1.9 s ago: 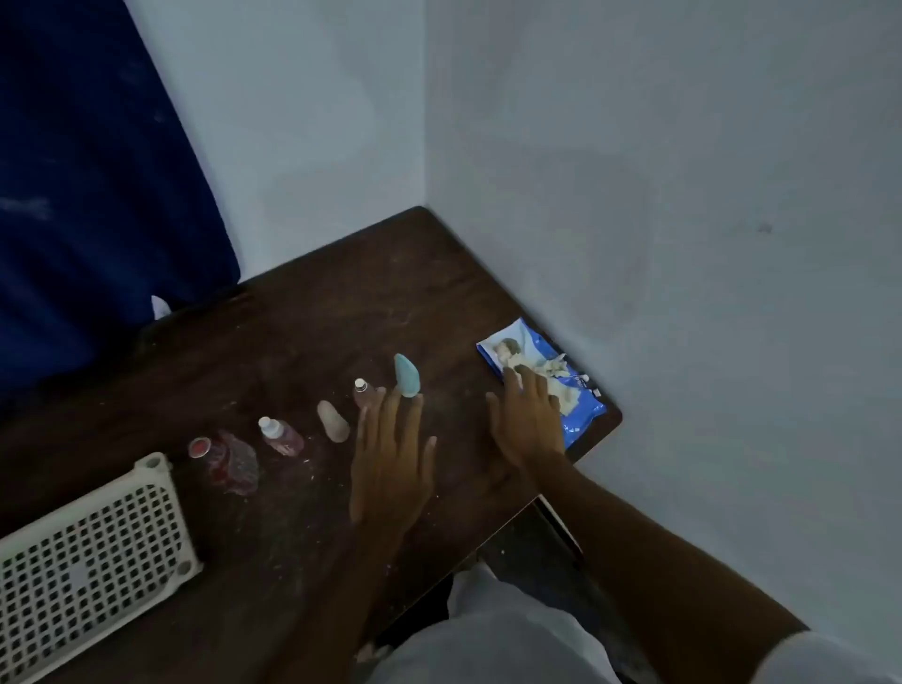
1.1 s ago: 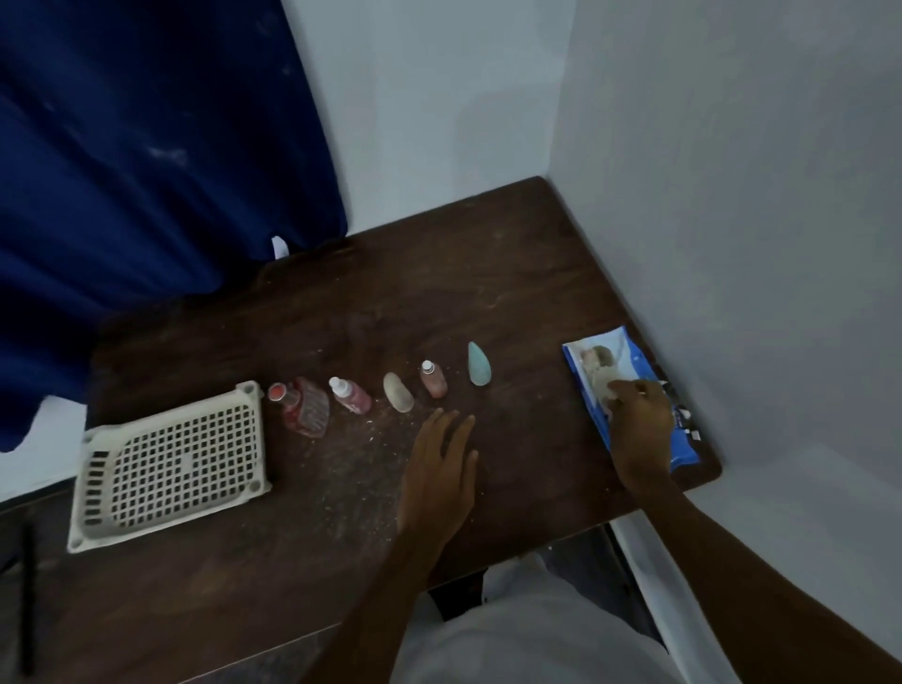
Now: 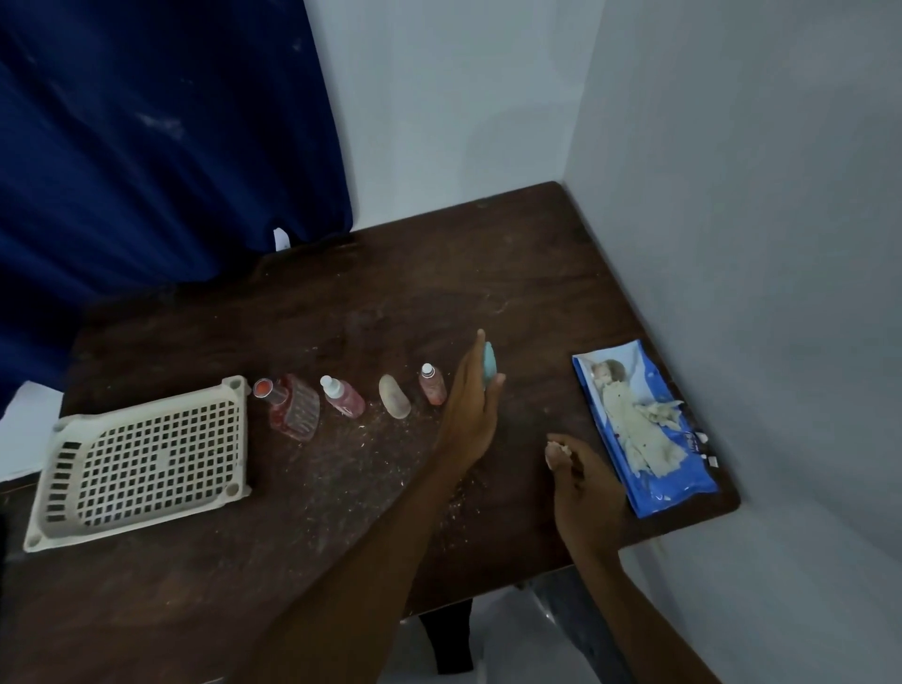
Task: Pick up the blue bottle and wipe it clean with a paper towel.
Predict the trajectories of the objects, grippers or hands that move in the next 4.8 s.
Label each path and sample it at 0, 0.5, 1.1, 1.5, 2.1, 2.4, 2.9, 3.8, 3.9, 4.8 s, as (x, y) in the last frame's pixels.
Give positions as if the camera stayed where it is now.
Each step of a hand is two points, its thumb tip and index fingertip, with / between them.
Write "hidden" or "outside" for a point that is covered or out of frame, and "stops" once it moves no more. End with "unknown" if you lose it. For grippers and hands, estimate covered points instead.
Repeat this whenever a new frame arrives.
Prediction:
light blue bottle with white cap: (489, 364) (502, 366) (386, 485) (365, 491) (363, 500) (362, 504) (367, 501) (374, 494) (372, 494) (364, 495)
small crumpled white paper towel: (557, 453) (548, 440) (442, 494) (386, 509) (364, 474) (368, 476) (359, 486) (370, 486) (366, 486) (351, 492)
left hand: (500, 371)/(479, 333) (520, 362)/(504, 320) (372, 424)/(409, 460) (352, 446)/(389, 470) (352, 453)/(383, 474) (352, 452)/(377, 481) (350, 452)/(385, 468) (346, 462)/(388, 437) (345, 461)/(387, 439) (341, 448)/(380, 463)
right hand: (559, 442)/(556, 444) (549, 433)/(539, 437) (447, 488)/(440, 479) (383, 509)/(374, 501) (367, 481)/(362, 472) (370, 483)/(367, 473) (352, 496)/(349, 482) (366, 496)/(361, 487) stops

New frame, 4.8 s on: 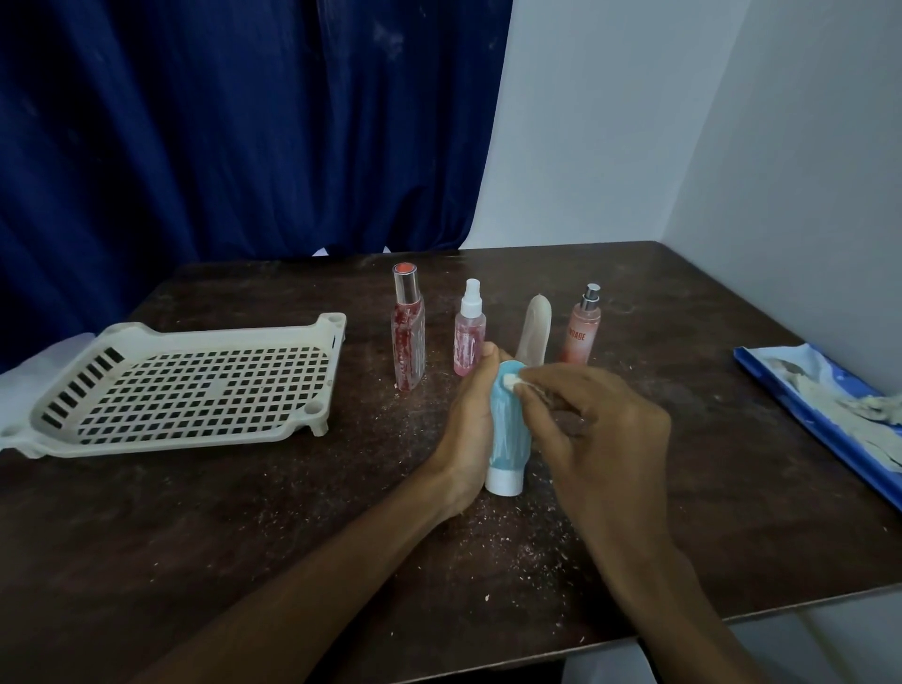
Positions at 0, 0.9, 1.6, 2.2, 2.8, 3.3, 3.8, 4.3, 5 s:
small crumpled white paper towel: (514, 382) (519, 359) (529, 378) (524, 386) (520, 389) (498, 393) (518, 390) (513, 385) (513, 398)
right hand: (529, 386)/(529, 371) (528, 371)/(525, 348) (540, 401)/(539, 379) (534, 395)/(530, 376) (528, 400)/(526, 381) (510, 412)/(508, 390) (521, 399)/(527, 370) (509, 411)/(507, 385) (510, 426)/(508, 399)

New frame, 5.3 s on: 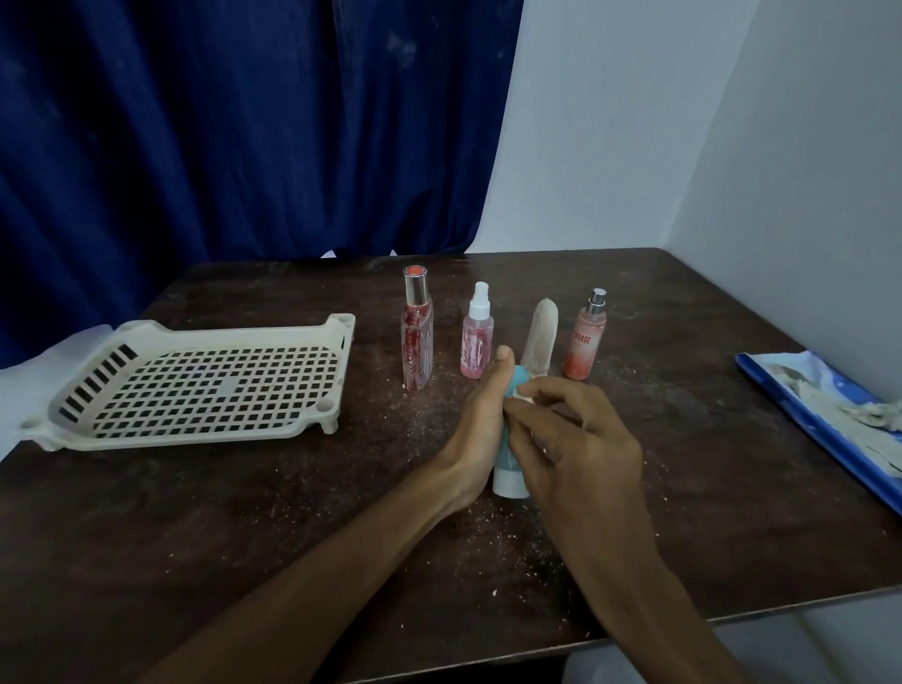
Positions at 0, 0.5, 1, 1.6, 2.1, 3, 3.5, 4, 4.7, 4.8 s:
small crumpled white paper towel: (520, 398) (531, 400) (542, 401) (522, 418) (532, 409) (511, 412) (520, 404) (521, 408) (526, 401) (525, 417)
left hand: (507, 353)/(553, 392) (509, 348)/(549, 382) (498, 347)/(548, 384) (489, 347)/(537, 384) (500, 350)/(541, 389) (500, 348)/(540, 393) (512, 352)/(557, 393) (509, 348)/(544, 380) (510, 346)/(536, 372) (509, 344)/(530, 371)
right hand: (516, 425)/(517, 400) (529, 419)/(528, 400) (551, 403)/(550, 386) (535, 421)/(529, 402) (542, 411)/(538, 392) (522, 434)/(518, 409) (528, 421)/(523, 397) (518, 420)/(520, 392) (513, 414)/(533, 364) (509, 432)/(526, 382)

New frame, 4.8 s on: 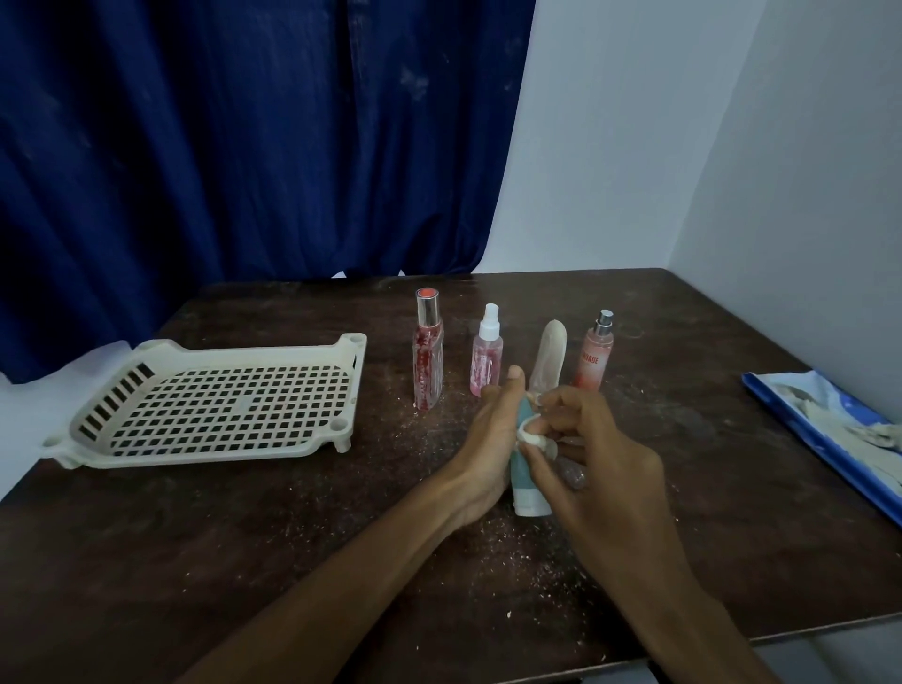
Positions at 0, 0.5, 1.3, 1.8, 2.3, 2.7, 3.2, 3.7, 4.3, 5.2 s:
light blue bottle with white cap: (523, 458) (526, 449) (523, 449) (516, 448) (513, 442) (515, 444) (513, 443) (520, 446) (515, 447) (515, 454)
small crumpled white paper towel: (537, 437) (558, 413) (550, 440) (531, 431) (544, 465) (544, 462) (526, 452) (541, 456) (524, 446) (519, 422)
left hand: (520, 365)/(539, 391) (516, 364)/(548, 390) (510, 363)/(548, 403) (506, 365)/(545, 401) (500, 368)/(538, 398) (500, 367)/(537, 399) (497, 359)/(535, 400) (504, 361)/(535, 398) stops
right hand: (521, 452)/(538, 403) (551, 418)/(572, 375) (548, 450)/(547, 422) (534, 448)/(527, 426) (543, 472)/(536, 456) (546, 477)/(538, 456) (535, 473)/(527, 448) (541, 472)/(537, 452) (526, 473)/(522, 448) (520, 449)/(511, 424)

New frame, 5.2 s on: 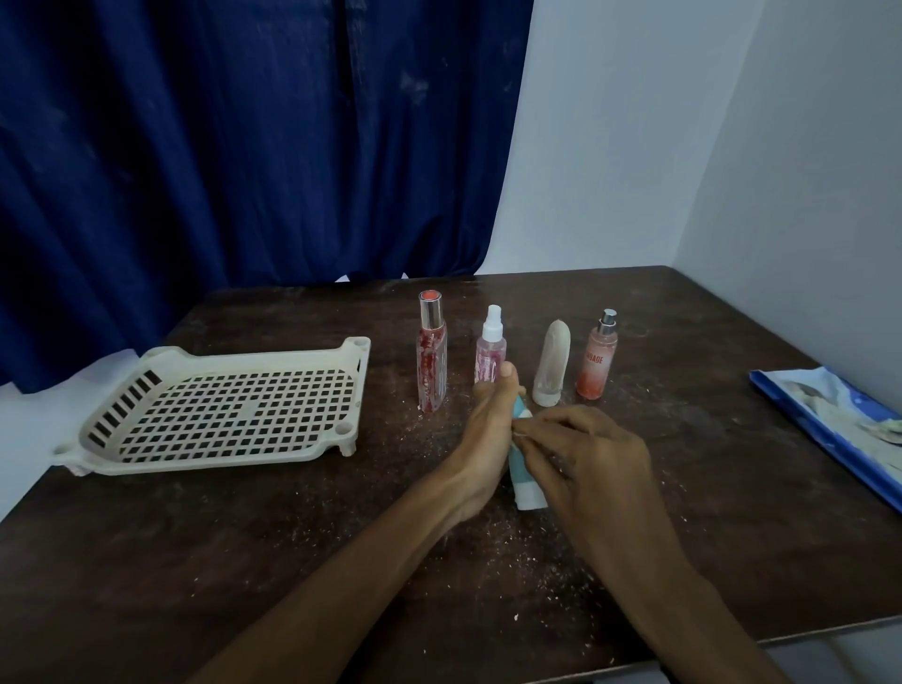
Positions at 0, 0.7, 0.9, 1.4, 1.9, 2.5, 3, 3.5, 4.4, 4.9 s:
light blue bottle with white cap: (520, 456) (527, 446) (527, 449) (522, 452) (512, 443) (527, 439) (528, 454) (527, 464) (534, 465) (518, 437)
small crumpled white paper towel: (523, 423) (584, 452) (551, 462) (537, 426) (541, 467) (536, 470) (566, 406) (540, 404) (557, 399) (582, 398)
left hand: (511, 363)/(529, 389) (510, 362)/(549, 392) (511, 361)/(551, 397) (502, 360)/(542, 397) (481, 353)/(527, 386) (525, 371)/(552, 400) (515, 369)/(559, 404) (515, 372)/(551, 411) (507, 370)/(554, 415) (493, 350)/(552, 395)
right hand: (525, 450)/(515, 426) (585, 452)/(583, 434) (554, 468)/(548, 446) (540, 430)/(533, 413) (540, 469)/(537, 446) (534, 475)/(528, 444) (566, 409)/(557, 388) (541, 405)/(530, 386) (555, 407)/(546, 388) (586, 397)/(587, 379)

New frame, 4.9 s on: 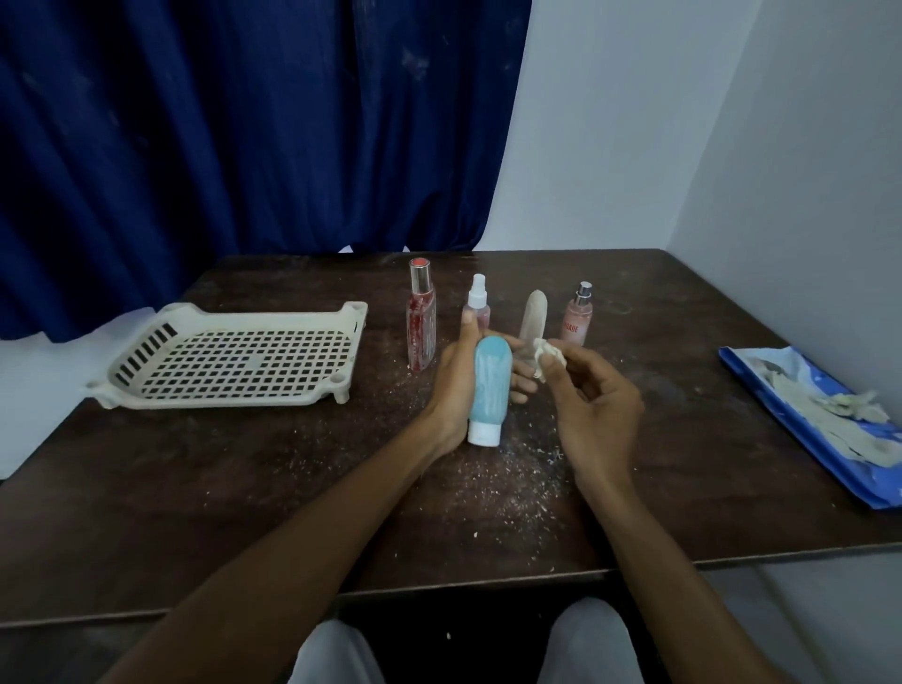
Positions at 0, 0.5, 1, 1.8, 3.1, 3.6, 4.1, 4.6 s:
light blue bottle with white cap: (490, 389) (490, 377) (457, 368) (478, 374) stops
small crumpled white paper towel: (547, 355) (560, 355) (523, 365) (522, 356) (501, 341) (490, 352) (495, 335) (492, 346)
left hand: (472, 310)/(524, 354) (468, 303)/(517, 347) (441, 292)/(486, 335) (472, 304)/(499, 338) (453, 301)/(492, 330) (447, 301)/(487, 337) (449, 297)/(493, 331) (455, 301)/(495, 329)
right hand: (550, 354)/(553, 339) (565, 354)/(563, 336) (529, 367)/(524, 357) (532, 364)/(529, 345) (505, 344)/(498, 327) (498, 351)/(491, 337) (497, 341)/(493, 319) (496, 344)/(493, 327)

